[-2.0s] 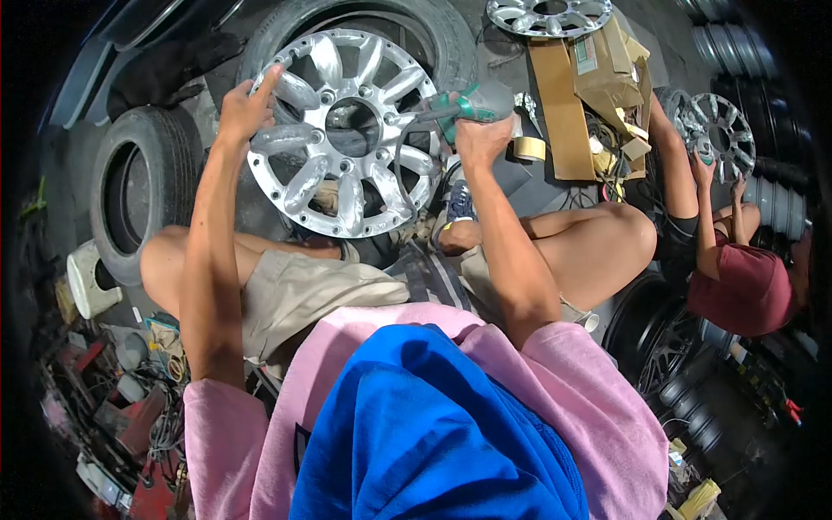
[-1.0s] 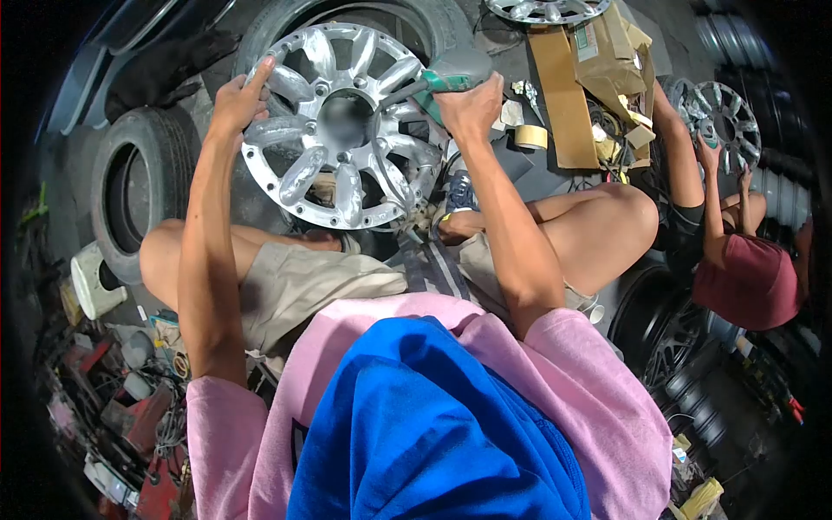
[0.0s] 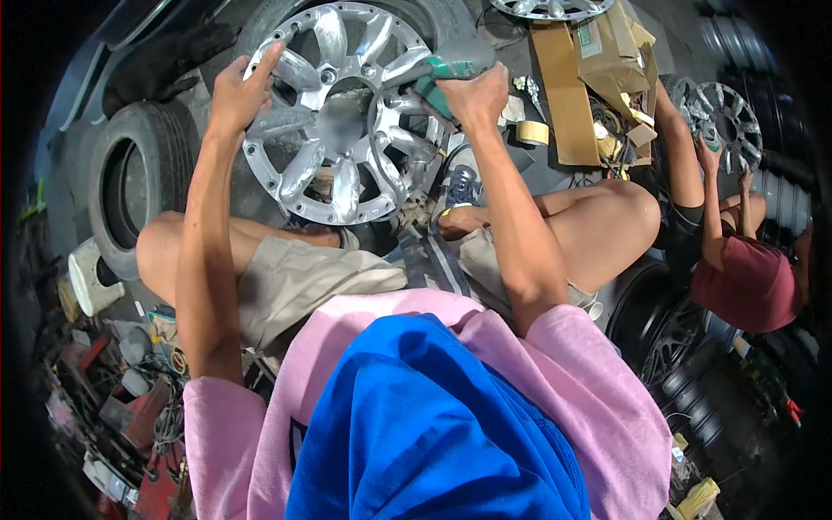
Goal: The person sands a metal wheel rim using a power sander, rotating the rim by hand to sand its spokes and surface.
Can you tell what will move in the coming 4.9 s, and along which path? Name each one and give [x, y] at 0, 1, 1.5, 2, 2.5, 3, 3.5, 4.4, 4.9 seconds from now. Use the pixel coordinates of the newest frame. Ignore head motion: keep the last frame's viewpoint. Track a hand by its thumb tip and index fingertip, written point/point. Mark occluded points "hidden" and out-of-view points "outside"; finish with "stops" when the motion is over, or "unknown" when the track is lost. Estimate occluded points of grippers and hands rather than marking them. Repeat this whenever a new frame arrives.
green and gray power sander: [454, 68] [468, 79] [461, 73] [448, 76] [473, 94] [479, 110] [501, 108] [465, 100] [458, 75]
left hand: [285, 49]/[268, 67] [288, 47]/[275, 68] [284, 49]/[269, 65] [281, 50]/[272, 67] [272, 71]/[271, 90] [302, 65]/[272, 77] [420, 140]/[402, 113] [400, 71]/[393, 61] [448, 86]/[440, 56]
right hand: [439, 75]/[485, 65] [449, 85]/[495, 82] [444, 82]/[492, 74] [432, 86]/[474, 70] [453, 90]/[491, 81] [466, 102]/[486, 98] [484, 98]/[516, 97] [441, 95]/[486, 90] [440, 88]/[487, 72]

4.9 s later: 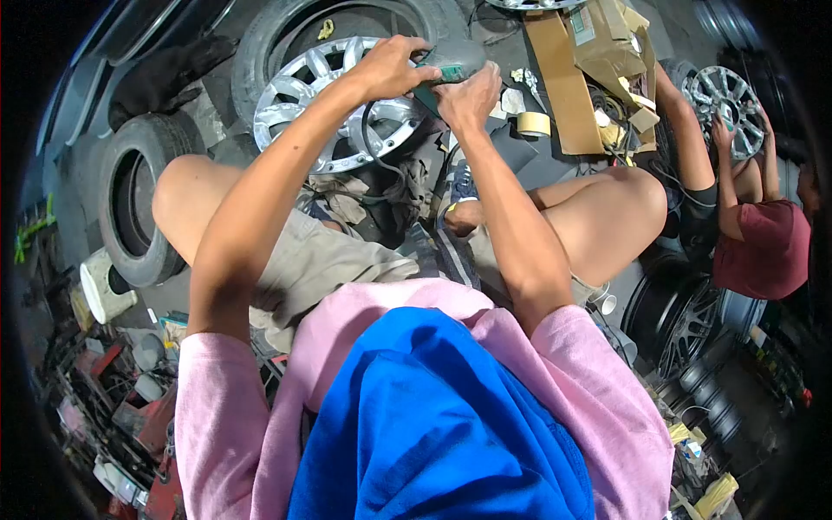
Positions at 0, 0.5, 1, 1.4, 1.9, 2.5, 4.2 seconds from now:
green and gray power sander: [450, 68] [445, 63] [462, 75] [441, 63] [451, 70] [442, 65] [424, 80]
left hand: [438, 78]/[428, 50] [432, 70]/[423, 51] [451, 78]/[439, 58] [453, 80]/[408, 42] [464, 87]/[429, 52] [453, 76]/[425, 68] [229, 60]/[228, 56]
right hand: [433, 82]/[478, 62] [430, 82]/[475, 55] [439, 87]/[475, 74] [432, 80]/[466, 55] [448, 85]/[482, 61] [438, 78]/[466, 62] [409, 81]/[428, 66]

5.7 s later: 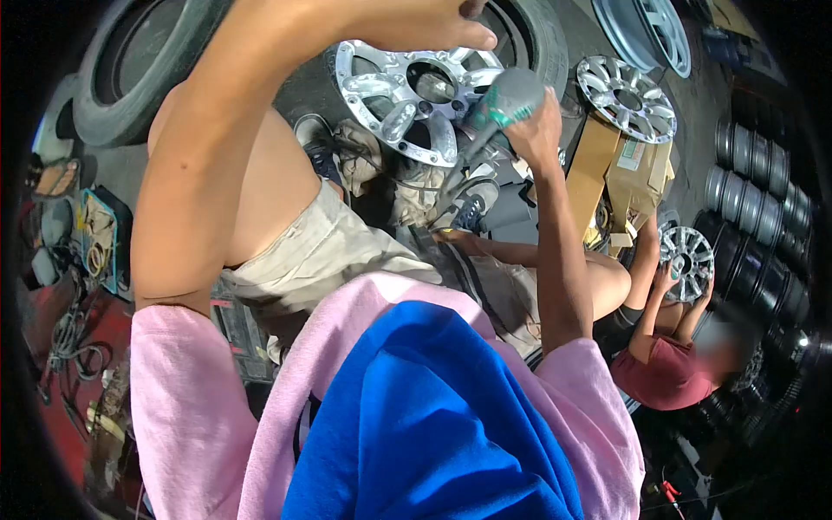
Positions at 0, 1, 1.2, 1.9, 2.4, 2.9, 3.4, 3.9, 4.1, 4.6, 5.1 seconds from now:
green and gray power sander: [507, 101] [475, 73] [472, 66] [515, 105] [537, 157] [537, 135] [539, 138] [543, 136] [542, 118] [544, 128] [540, 118]
left hand: [499, 32]/outside [465, 21]/outside [466, 24]/[431, 3] [519, 102]/[500, 61] [557, 174]/[560, 127] [561, 154]/[556, 109] [558, 151]/[558, 109] [550, 145]/[567, 107] [543, 129]/[556, 92] stops
right hand: [490, 110]/[527, 86] [460, 85]/[501, 60] [466, 81]/[505, 50] [496, 114]/[531, 91] [535, 151]/[558, 144] [535, 143]/[555, 131] [530, 141]/[554, 134] [528, 138]/[559, 135] [530, 126]/[561, 124] [526, 131]/[564, 133] [523, 122]/[560, 125]

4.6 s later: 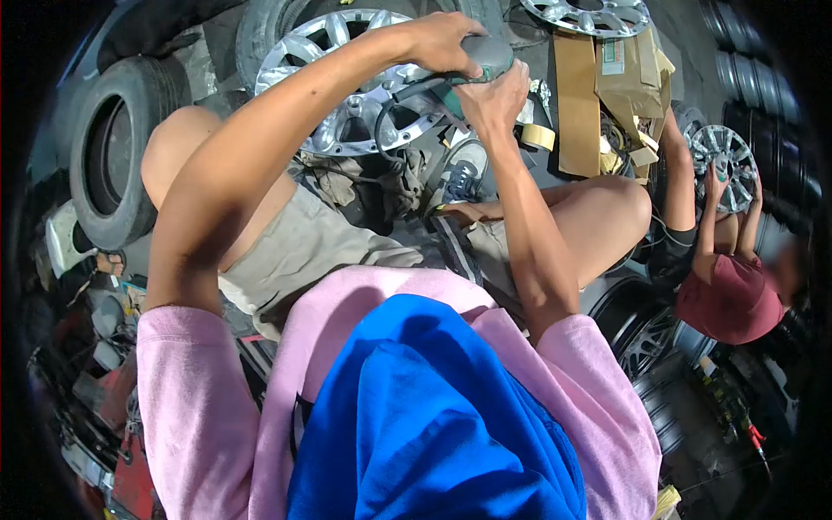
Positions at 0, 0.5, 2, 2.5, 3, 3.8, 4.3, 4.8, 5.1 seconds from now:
green and gray power sander: [477, 65] [468, 56] [488, 79] [424, 48] [452, 63] [446, 81] [422, 71] [485, 94] [482, 80]
left hand: [474, 71]/[477, 29] [466, 68]/[468, 25] [494, 87]/[487, 38] [422, 56]/[406, 18] [458, 74]/[439, 32] [455, 108]/[432, 54] [435, 99]/[407, 57] [392, 107]/[377, 60] [339, 69]/[320, 39]
right hand: [459, 77]/[502, 60] [452, 70]/[494, 54] [477, 90]/[500, 64] [413, 64]/[440, 28] [440, 83]/[466, 46] [443, 93]/[468, 57] [422, 95]/[440, 47] [461, 91]/[501, 75] [465, 72]/[504, 67]

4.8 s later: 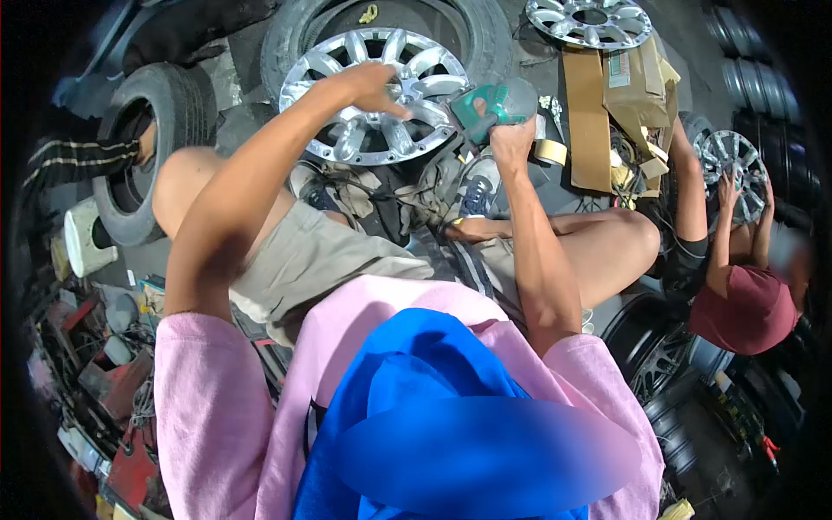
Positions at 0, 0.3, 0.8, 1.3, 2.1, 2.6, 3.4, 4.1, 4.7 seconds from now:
silver spoked wheel rim face: [374, 94] [375, 91] [372, 99] [368, 95] [373, 119] [370, 121] [363, 119] stops
green and gray power sander: [495, 108] [492, 95] [494, 106] [506, 131] [508, 125] [493, 119] [508, 130] [514, 118] [495, 91]
left hand: [408, 120]/[393, 77] [358, 85]/[341, 57] [357, 34]/[324, 39] [333, 29]/[284, 51] [346, 59]/[279, 80] [322, 62]/[275, 80] [316, 60]/[277, 77] [311, 72]/[272, 85] [311, 74]/[274, 84]
right hand: [472, 105]/[509, 89] [475, 87]/[513, 82] [476, 98]/[510, 93] [491, 120]/[529, 121] [488, 120]/[527, 120] [472, 120]/[517, 119] [496, 121]/[521, 120] [496, 114]/[532, 114] [478, 92]/[522, 89]

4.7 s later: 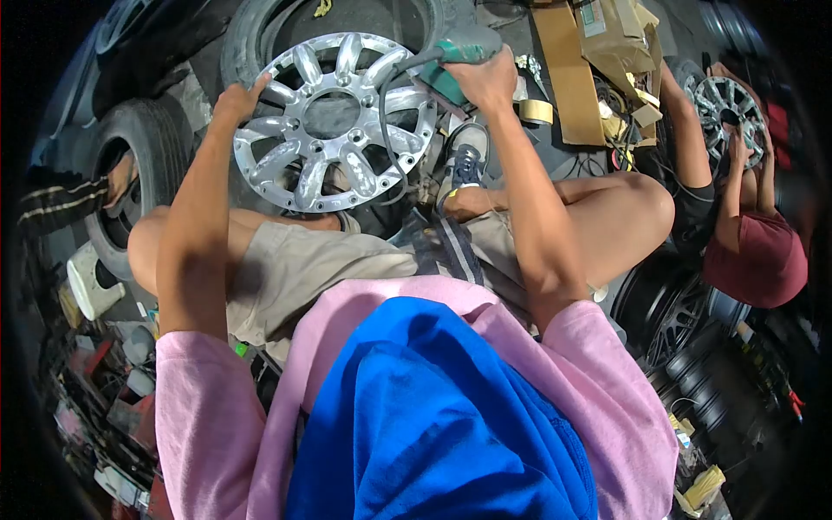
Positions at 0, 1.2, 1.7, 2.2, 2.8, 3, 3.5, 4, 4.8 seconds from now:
green and gray power sander: [460, 57] [439, 74] [380, 92] [403, 76] [458, 81] [463, 70] [448, 68] [453, 91] [472, 66]
left hand: [272, 77]/[239, 95] [273, 75]/[251, 92] [274, 73]/[253, 90] [269, 75]/[251, 83] [476, 100]/[446, 44] [483, 87]/[447, 42] [376, 62]/[358, 52] [344, 123]/[327, 81] [355, 180]/[347, 121]
right hand: [442, 61]/[489, 50] [426, 90]/[449, 38] [388, 99]/[378, 53] [388, 91]/[410, 53] [458, 122]/[473, 64] [445, 110]/[467, 57] [443, 78]/[474, 28] [448, 109]/[458, 54] [471, 78]/[491, 25]

